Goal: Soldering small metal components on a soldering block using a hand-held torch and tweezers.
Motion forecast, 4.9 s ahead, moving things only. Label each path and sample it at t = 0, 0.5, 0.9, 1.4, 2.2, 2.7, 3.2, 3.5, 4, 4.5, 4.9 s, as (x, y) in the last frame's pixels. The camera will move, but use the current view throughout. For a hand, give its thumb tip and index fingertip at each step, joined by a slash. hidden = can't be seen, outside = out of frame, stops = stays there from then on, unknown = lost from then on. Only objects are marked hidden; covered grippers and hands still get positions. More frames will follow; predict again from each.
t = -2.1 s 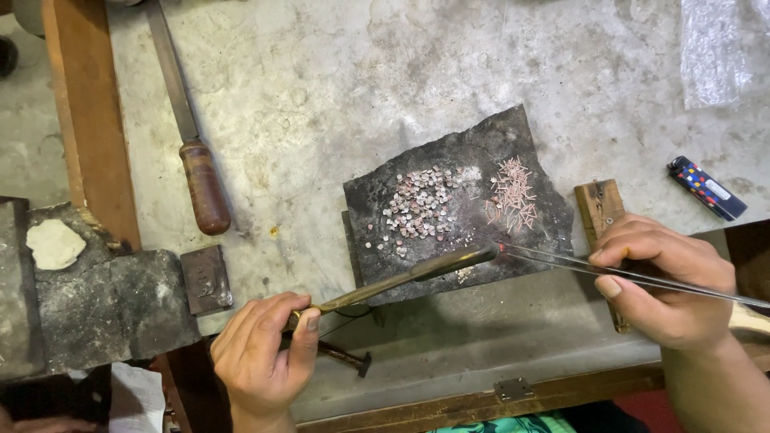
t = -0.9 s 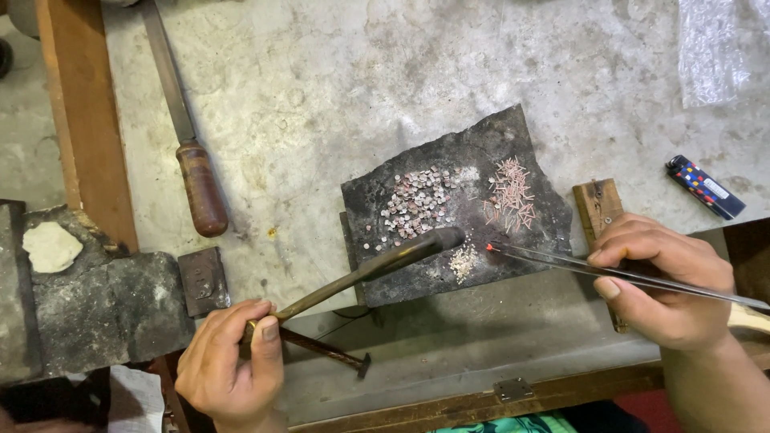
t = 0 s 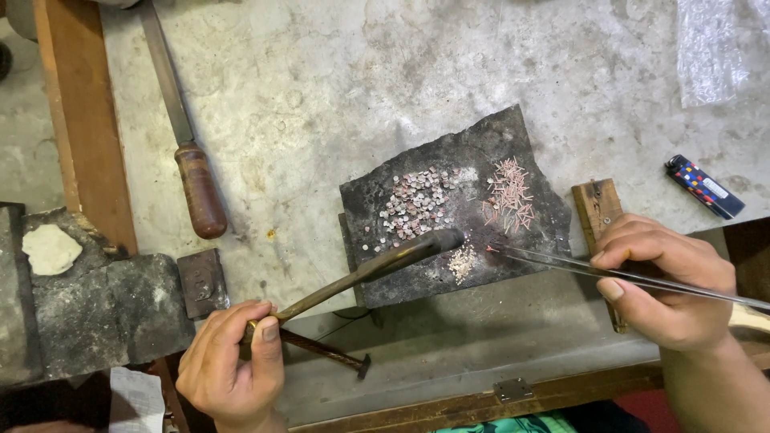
brass gas torch: (357, 277) (359, 277) (361, 276) (361, 274) (359, 275) (359, 275) (359, 275) (363, 271) (372, 262) (370, 267) (378, 267)
long steel tweezers: (633, 279) (634, 283) (633, 284) (633, 282) (634, 280) (633, 284) (633, 285) (637, 282) (648, 292) (635, 275) (627, 272)
left hand: (268, 317)/(264, 307) (268, 318)/(265, 308) (271, 317)/(266, 307) (272, 316)/(267, 306) (268, 315)/(267, 307) (269, 316)/(267, 305) (267, 317)/(264, 307) (276, 313)/(271, 303) (279, 309)/(267, 300) (285, 309)/(278, 301) (296, 309)/(288, 303)
right hand: (599, 279)/(602, 262) (595, 281)/(599, 266) (596, 282)/(599, 265) (594, 281)/(596, 265) (604, 279)/(603, 262) (598, 280)/(599, 266) (597, 283)/(598, 268) (603, 284)/(602, 267) (595, 289)/(605, 280) (587, 279)/(595, 263) (578, 275)/(587, 261)

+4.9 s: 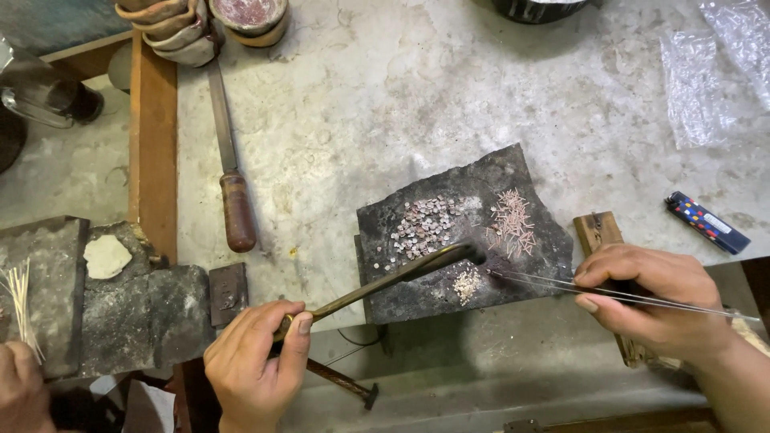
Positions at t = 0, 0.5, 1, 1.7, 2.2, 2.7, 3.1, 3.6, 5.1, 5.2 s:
brass gas torch: (385, 281) (387, 280) (390, 283) (392, 284) (388, 282) (389, 283) (389, 284) (395, 292) stops
long steel tweezers: (626, 297) (634, 307) (628, 328) stops
right hand: (578, 300)/(586, 286) (594, 302)/(604, 288) (574, 321)/(583, 303) stops

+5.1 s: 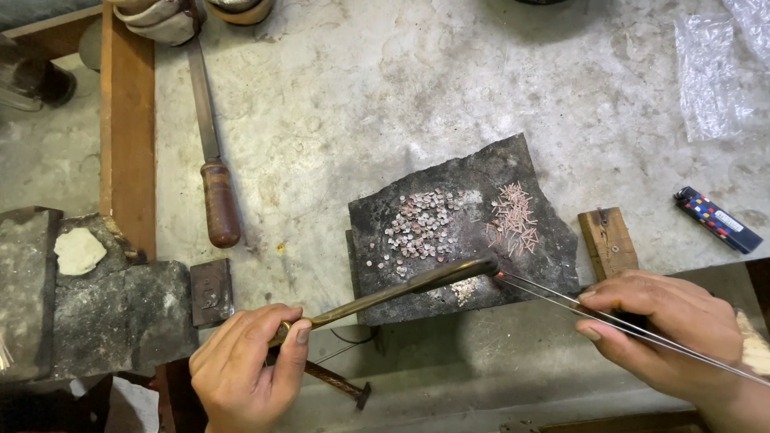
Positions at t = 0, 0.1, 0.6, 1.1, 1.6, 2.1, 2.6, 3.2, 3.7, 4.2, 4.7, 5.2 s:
long steel tweezers: (635, 330) (636, 330) (635, 328) (635, 328) (637, 328) (636, 327) (637, 327) (639, 330) (637, 329) (644, 324) (657, 324) (659, 325)
right hand: (577, 324)/(587, 303) (578, 323)/(587, 302) (578, 323)/(588, 303) (578, 322)/(588, 302) (580, 322)/(589, 302) (580, 319)/(590, 301) (579, 321)/(589, 301) (580, 319)/(593, 302) (579, 320)/(589, 301) (594, 315)/(602, 301) (607, 312)/(616, 305) (609, 312)/(618, 305)

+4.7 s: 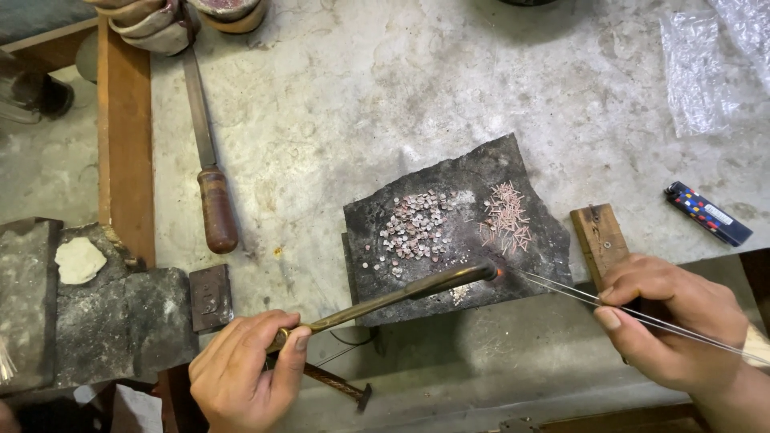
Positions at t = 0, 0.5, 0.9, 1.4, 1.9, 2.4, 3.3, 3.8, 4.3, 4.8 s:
brass gas torch: (392, 297) (389, 296) (389, 297) (392, 297) (395, 302) (384, 293) (399, 303) (365, 280) (305, 245) (319, 249)
long steel tweezers: (647, 319) (649, 319) (648, 319) (648, 319) (648, 318) (649, 319) (649, 318) (640, 317) (640, 319) (634, 329)
left hand: (306, 327)/(295, 319) (304, 326)/(295, 318) (305, 327)/(296, 317) (308, 326)/(301, 319) (310, 329)/(302, 318) (299, 323)/(290, 316) (315, 329)/(305, 319) (279, 324)/(273, 312) (227, 314)/(229, 305) (236, 313)/(238, 305)
right hand: (598, 308)/(607, 301) (600, 308)/(609, 301) (601, 307)/(609, 302) (601, 309)/(610, 302) (602, 307)/(610, 302) (600, 309)/(609, 302) (602, 309)/(608, 300) (594, 309)/(603, 302) (588, 308)/(600, 303) (585, 313)/(595, 313)

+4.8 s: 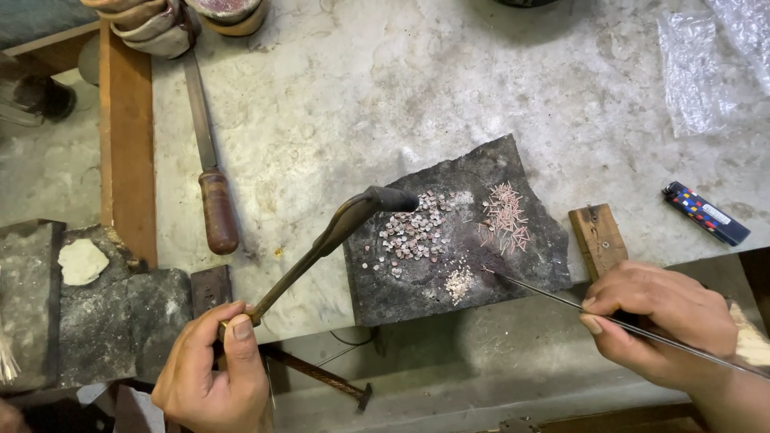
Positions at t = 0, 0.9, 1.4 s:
brass gas torch: (318, 250) (368, 291) (389, 296)
left hand: (236, 314)/(238, 306) (280, 328)/(275, 318) (306, 329)/(299, 319)
right hand: (582, 312)/(592, 313) (572, 319)/(572, 312) (571, 329)/(572, 313)

